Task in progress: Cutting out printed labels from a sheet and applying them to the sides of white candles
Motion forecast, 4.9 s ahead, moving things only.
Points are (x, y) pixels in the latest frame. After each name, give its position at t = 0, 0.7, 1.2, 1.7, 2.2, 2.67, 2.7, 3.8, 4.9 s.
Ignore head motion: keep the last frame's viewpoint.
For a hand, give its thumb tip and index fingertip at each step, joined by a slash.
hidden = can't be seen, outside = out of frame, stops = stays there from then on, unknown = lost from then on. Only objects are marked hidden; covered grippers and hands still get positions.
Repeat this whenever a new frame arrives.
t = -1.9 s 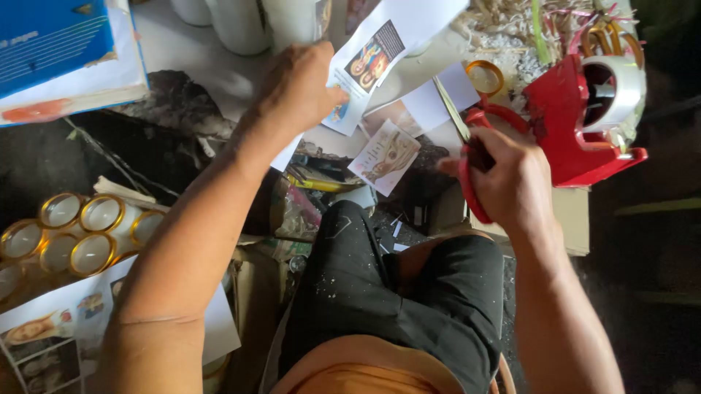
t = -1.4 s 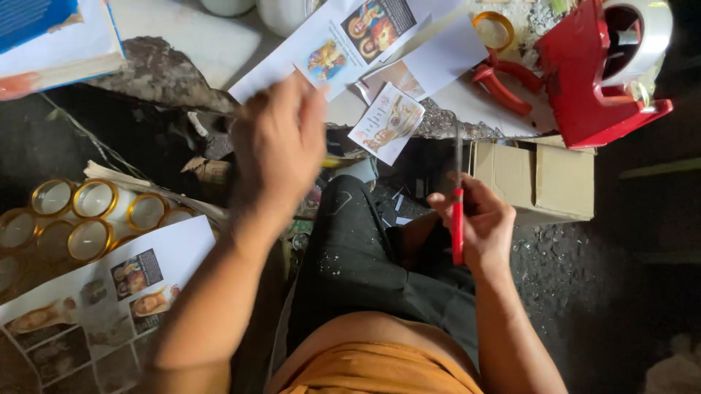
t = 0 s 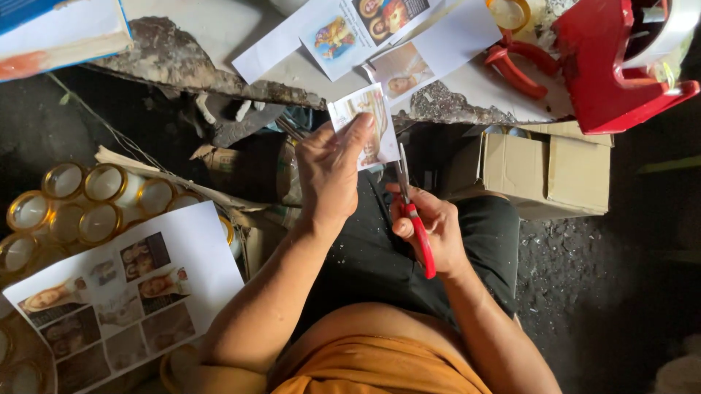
red-handled scissors: (411, 208) (418, 203) (428, 201) (435, 201) (488, 183) (469, 168) (471, 167) (410, 198) (412, 196)
small portrait label with script text: (365, 127) (380, 130) (399, 148) (413, 164) (413, 173) (408, 188) (407, 185) (364, 166) (356, 162)
left hand: (370, 120)/(371, 125) (397, 116)/(393, 118) (417, 135)/(414, 146) (426, 152)/(414, 177) (431, 161)/(416, 187) (415, 178)/(408, 187) (414, 179)/(407, 183) (383, 172)/(326, 155) (384, 161)/(373, 156)
right hand: (390, 220)/(388, 191) (397, 219)/(398, 194) (402, 219)/(403, 200) (408, 218)/(410, 206) (447, 182)/(463, 164) (430, 177)/(444, 155) (429, 177)/(443, 156) (387, 209)/(392, 204) (388, 209)/(394, 191)

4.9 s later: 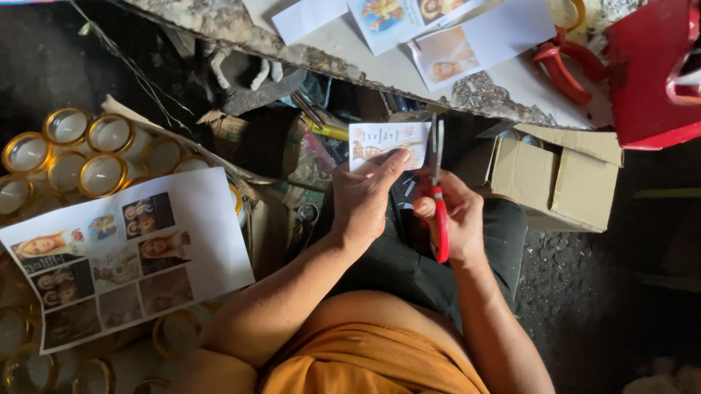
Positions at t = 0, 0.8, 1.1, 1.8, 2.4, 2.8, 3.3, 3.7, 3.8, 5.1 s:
red-handled scissors: (436, 190) (455, 180) (443, 183) (427, 189) (456, 191) (458, 194) (438, 190) (435, 189) (435, 189) (442, 181)
small portrait label with script text: (388, 147) (378, 153) (328, 124) outside stops
pale sepia portrait label: (445, 58) (445, 58) (445, 58) (445, 58) (445, 58) (417, 76) (397, 100) (397, 116) (398, 115) (401, 134)
left hand: (415, 150)/(402, 144) (402, 157)/(396, 158) (363, 135)/(343, 143) outside (395, 129)/(388, 132) (416, 103)/(419, 107) (418, 112)/(411, 117) (416, 125)/(410, 126) (418, 126)/(411, 127) (427, 147)/(419, 148)
right hand: (410, 200)/(416, 183) (425, 185)/(437, 165) (411, 192)/(430, 167) (403, 195)/(414, 173) (432, 190)/(440, 174) (433, 195)/(439, 181) (413, 196)/(416, 182) (410, 196)/(413, 182) (410, 196)/(413, 182) (414, 188)/(418, 180)

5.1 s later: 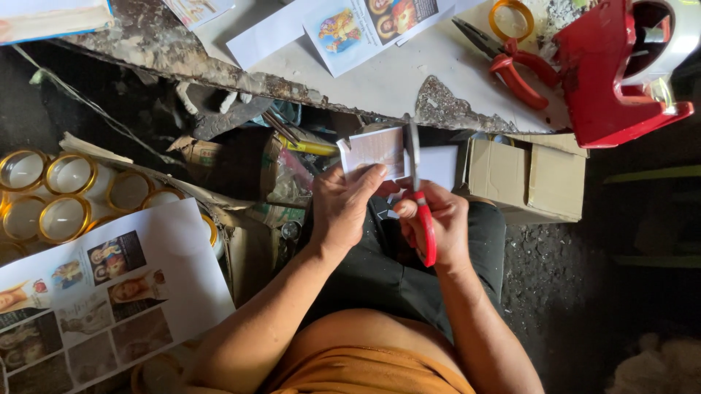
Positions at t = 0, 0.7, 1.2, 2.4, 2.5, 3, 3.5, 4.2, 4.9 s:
red-handled scissors: (418, 194) (422, 203) (397, 222) (399, 216) (398, 216) (401, 217) (401, 215) (403, 216) (420, 198)
pale sepia portrait label: (372, 153) (362, 175) (337, 165) (353, 179) (354, 179) (358, 180) (361, 187) (368, 195) (380, 217)
left hand: (399, 164)/(391, 165) (366, 183)/(362, 177) (357, 163)/(354, 163) (356, 174)/(352, 172) (360, 157)/(355, 152) (364, 153)/(363, 154) (367, 159)/(366, 159) (372, 167)/(371, 168) (387, 212)/(383, 192)
right hand: (391, 203)/(394, 194) (392, 215)/(400, 193) (377, 242)/(374, 219) (378, 236)/(381, 217) (377, 236)/(381, 217) (380, 233)/(384, 212) (383, 233)/(385, 210) (382, 233)/(386, 217) (399, 222)/(398, 186)

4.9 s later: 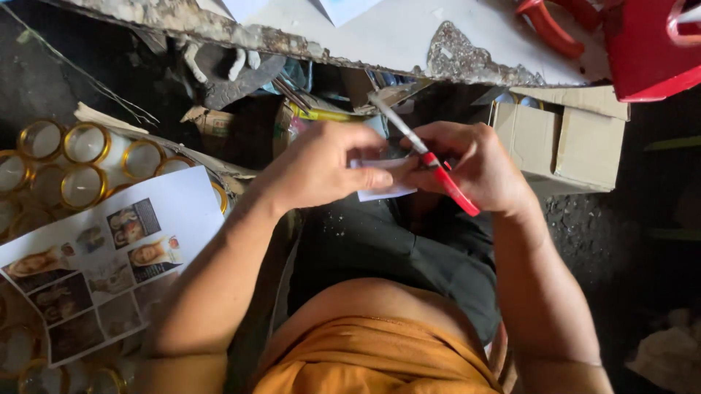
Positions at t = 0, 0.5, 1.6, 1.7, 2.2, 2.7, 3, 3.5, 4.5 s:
red-handled scissors: (429, 160) (405, 184) (417, 174) (419, 169) (420, 169) (470, 131) (472, 126) (402, 177) (415, 163)
pale sepia portrait label: (383, 178) (364, 86) (386, 101) (390, 108) (393, 124) (402, 139) (382, 111) (360, 91) (381, 107)
left hand: (393, 174)/(389, 154) (369, 92)/(363, 97) (387, 104)/(383, 117) (389, 117)/(383, 128) (392, 129)/(386, 140) (413, 145)/(398, 148) (393, 120)/(388, 118) (386, 93)/(375, 82) (403, 114)/(394, 107)
right hand: (406, 186)/(406, 147) (390, 199)/(378, 178) (393, 189)/(391, 172) (396, 185)/(394, 168) (393, 181)/(395, 174) (421, 154)/(440, 108) (437, 141)/(440, 102) (384, 195)/(378, 166) (391, 176)/(387, 153)

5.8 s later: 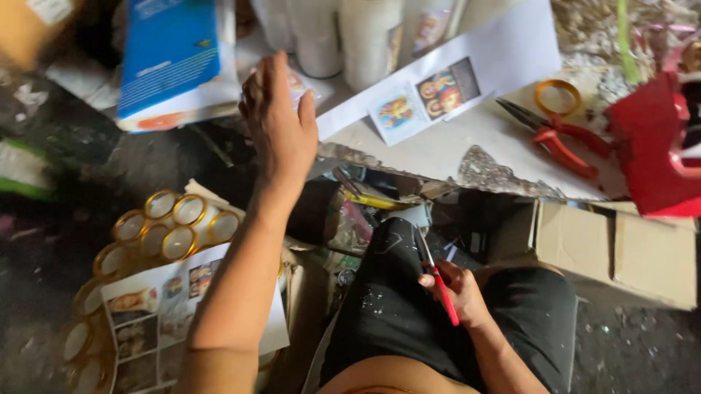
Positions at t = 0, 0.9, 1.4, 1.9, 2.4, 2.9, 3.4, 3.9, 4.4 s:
red-handled scissors: (436, 276) (440, 273) (449, 270) (435, 263) (429, 254) (430, 254) (435, 246) (440, 234) (448, 248)
paper strip with two colorful religious pictures: (422, 101) (426, 147) (418, 148) (402, 173) (405, 179) (407, 180) (413, 186) (424, 192) (402, 170)
left hand: (309, 93)/(283, 56) (356, 151)/(361, 131) (406, 169)/(411, 182) (392, 190)/(385, 195) (395, 202)/(387, 202) (394, 203)/(389, 203) (401, 213)/(400, 213) (408, 217)/(404, 219) (388, 176)/(376, 169)
right hand: (421, 279)/(421, 270) (424, 279)/(426, 272) (432, 277)/(427, 266) (415, 274)/(418, 272) (407, 261)/(410, 259) (408, 265)/(412, 262) (414, 257)/(424, 264) (418, 244)/(428, 257) (434, 262)/(426, 255)

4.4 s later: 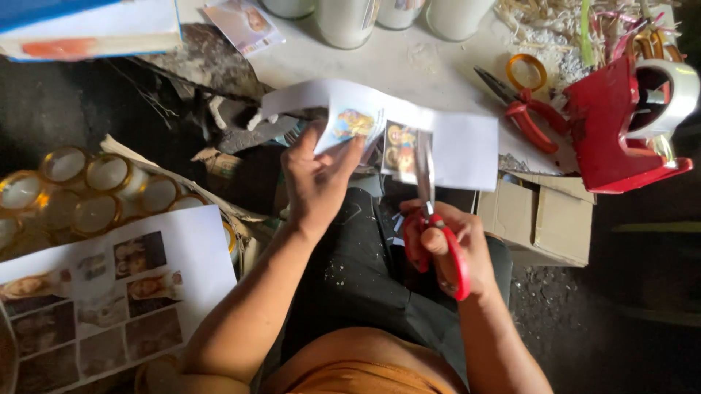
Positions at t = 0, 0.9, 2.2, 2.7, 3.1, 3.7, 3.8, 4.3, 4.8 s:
red-handled scissors: (429, 217) (413, 226) (428, 213) (449, 191) (477, 156) (502, 82) (495, 78) (499, 78) (504, 98)
paper strip with two colorful religious pictures: (383, 134) (377, 150) (390, 163) (421, 148) (451, 123) (458, 65) (455, 63) (443, 38) (432, 61)
left hand: (367, 139)/(353, 131) (363, 130)/(347, 136) (398, 136)/(394, 156) (436, 126)/(422, 142) (468, 93)/(457, 112) (478, 17)/(466, 39) (473, 18)/(467, 31) outside outside
right hand: (419, 231)/(403, 224) (407, 245)/(384, 227) (411, 228)/(405, 223) (435, 202)/(425, 189) (462, 166)/(449, 168) (482, 80)/(473, 114) (478, 78)/(465, 109) (489, 76)/(466, 90) (490, 98)/(468, 110)

